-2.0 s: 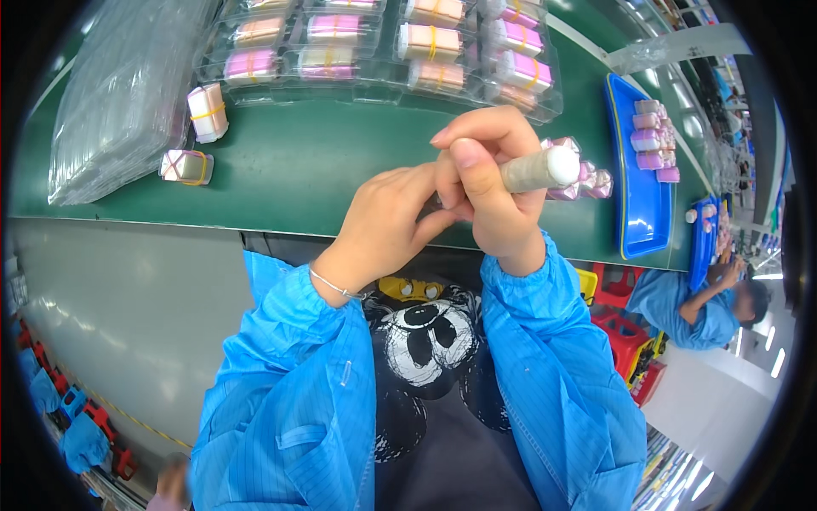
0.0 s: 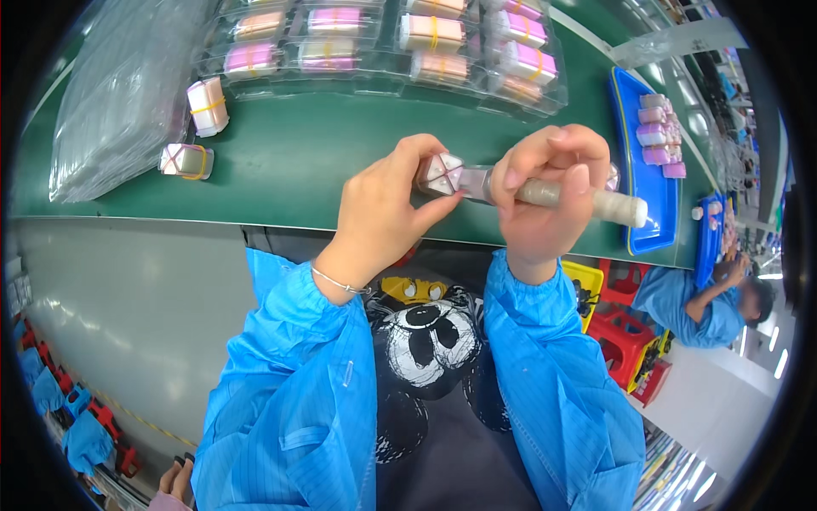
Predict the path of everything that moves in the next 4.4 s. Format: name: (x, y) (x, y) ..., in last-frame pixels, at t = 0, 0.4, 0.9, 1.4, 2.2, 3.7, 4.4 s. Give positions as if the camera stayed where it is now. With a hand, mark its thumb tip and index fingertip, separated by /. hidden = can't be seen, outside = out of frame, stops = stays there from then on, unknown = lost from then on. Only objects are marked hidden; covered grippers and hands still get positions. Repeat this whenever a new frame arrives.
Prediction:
hand tool with taped white handle: (551, 194) (544, 197) (579, 207) (511, 178) (538, 189) (516, 162) (512, 152)
rubber-banded pink and white bundle: (440, 175) (443, 175) (442, 176) (383, 177) (455, 173) hidden hidden
rubber-banded pink and white bundle: (186, 160) (186, 160) (186, 160) (186, 160) (186, 160) (424, 178) (423, 180)
left hand: (451, 195)/(437, 149) (452, 195)/(441, 149) (456, 194)/(440, 149) (302, 127)/(389, 110) (274, 156)/(251, 126) (440, 201)/(445, 152) (445, 202)/(445, 156)
right hand: (584, 171)/(555, 132) (523, 172)/(507, 144) (610, 180)/(590, 143) (476, 153)/(460, 143) (479, 199)/(482, 155) (483, 134)/(455, 77) (469, 121)/(448, 104)

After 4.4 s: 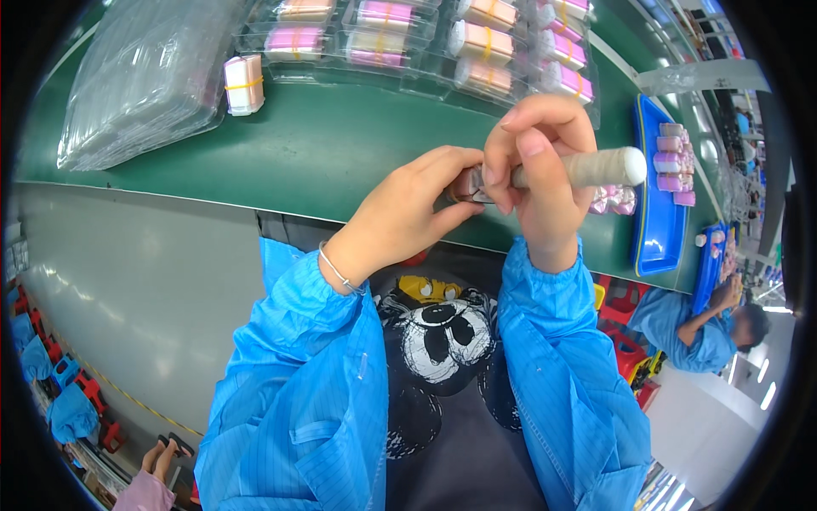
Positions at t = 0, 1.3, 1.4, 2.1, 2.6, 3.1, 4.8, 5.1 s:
hand tool with taped white handle: (562, 172) (626, 218) (599, 210) (514, 176) (577, 226) (553, 211) (539, 185) (543, 180)
rubber-banded pink and white bundle: (465, 185) (457, 185) (433, 169) (444, 191) (525, 188) (526, 168) stops
rubber-banded pink and white bundle: (244, 84) (244, 84) (244, 84) (244, 84) (244, 84) (258, 81) (444, 202) (446, 200)
left hand: (477, 208)/(483, 164) (449, 159)/(464, 134) (390, 116)/(449, 118) (384, 158)/(420, 108) (277, 93)/(216, 68) (280, 84)/(248, 61) (464, 221)/(451, 192) (464, 220)/(450, 192)
right hand: (526, 138)/(508, 118) (619, 183)/(612, 169) (579, 186)/(563, 170) (463, 175)/(465, 154) (544, 217)/(539, 196) (540, 202)/(537, 156) (483, 155)/(476, 135) (482, 161)/(479, 147)

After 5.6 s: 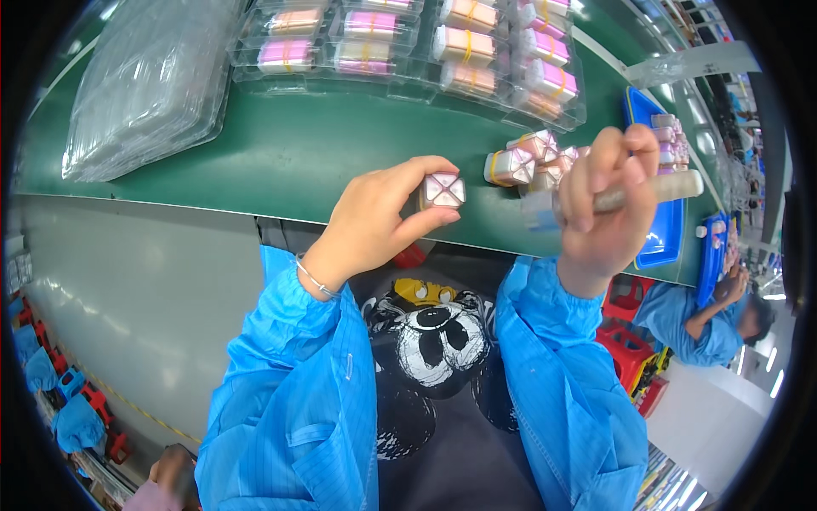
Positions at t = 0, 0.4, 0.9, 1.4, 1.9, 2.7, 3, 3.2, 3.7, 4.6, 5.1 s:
hand tool with taped white handle: (610, 198) (485, 187) (489, 169) (526, 202) (525, 232) (645, 230) (554, 203) (544, 193) (555, 197) stops
rubber-banded pink and white bundle: (535, 146) (535, 146) (535, 146) (535, 146) (535, 146) (535, 146) (542, 145) (533, 140) (458, 56) hidden hidden
rubber-banded pink and white bundle: (509, 167) (509, 167) (509, 167) (509, 167) (509, 167) (509, 167) (527, 176) (527, 169) (461, 95) hidden hidden
rubber-banded pink and white bundle: (442, 192) (401, 180) (417, 187) (449, 176) (452, 185) (462, 154) (509, 161) (512, 156) (439, 83) hidden hidden
pair of pink and white bundles: (554, 171) (554, 171) (554, 171) (554, 171) (554, 171) (554, 171) (568, 168) (562, 159) (565, 161) (570, 157) (570, 164)
left hand: (449, 213)/(446, 170) (296, 137)/(398, 105) (334, 141)/(405, 116) (422, 211)/(407, 125) (419, 205)/(392, 128) (470, 183)/(464, 137) (509, 214)/(533, 126) (518, 196)/(543, 131) (459, 113)/(472, 35) (389, 15)/outside outside
right hand: (628, 166)/(620, 134) (448, 180)/(445, 175) (441, 171)/(434, 159) (481, 205)/(476, 155) (480, 214)/(472, 196) (613, 218)/(629, 179) (535, 219)/(563, 156) (532, 200)/(548, 146) (538, 200)/(559, 152) (538, 195)/(557, 150) (538, 189)/(572, 142)

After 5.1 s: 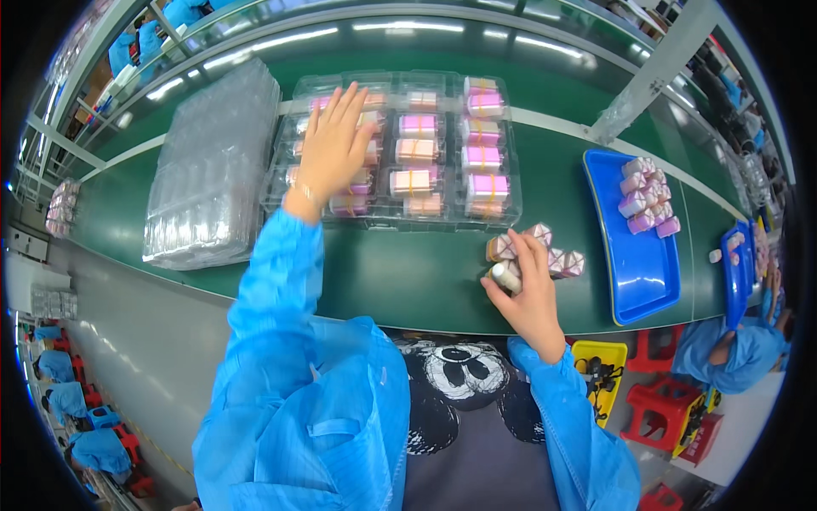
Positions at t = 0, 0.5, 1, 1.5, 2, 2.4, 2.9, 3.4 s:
hand tool with taped white handle: (507, 277) (504, 276) (496, 284) (602, 282) (575, 275) (574, 277) (537, 284) (530, 271)
pair of pink and white bundles: (502, 255) (489, 258) (464, 274) (419, 84) (425, 89) stops
bunch of three pink and white bundles: (545, 250) (545, 250) (545, 250) (545, 250) (545, 250) (528, 256) (496, 283) (336, 123)
rubber-banded pink and white bundle: (573, 263) (573, 263) (573, 263) (573, 263) (563, 260) (559, 261) (519, 273) (512, 257)
left hand: (378, 136)/(372, 98) (355, 146)/(350, 125) (459, 289)/(465, 223) (413, 100)/(428, 54) (425, 111)/(426, 86) (518, 306)/(532, 239) (494, 298)/(515, 276) (357, 124)/(347, 90)
right hand: (492, 278)/(513, 233) (491, 273)/(497, 242) (474, 277)/(482, 239) (582, 268)/(597, 249) (544, 280)/(553, 245) (543, 284)/(547, 249) (504, 300)/(506, 263) (495, 275)/(497, 252)

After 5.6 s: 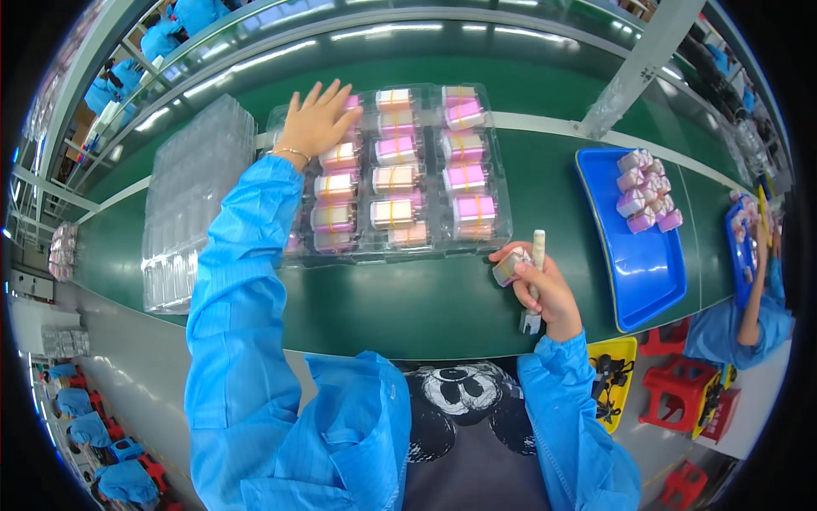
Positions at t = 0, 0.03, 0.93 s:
rubber-banded pink and white bundle: (512, 266) (512, 266) (383, 188)
left hand: (355, 120)/(347, 90) (355, 121)/(346, 89) (384, 202)/(381, 164)
right hand: (518, 264)/(506, 256) (518, 263)/(506, 256) (550, 245)/(536, 228)

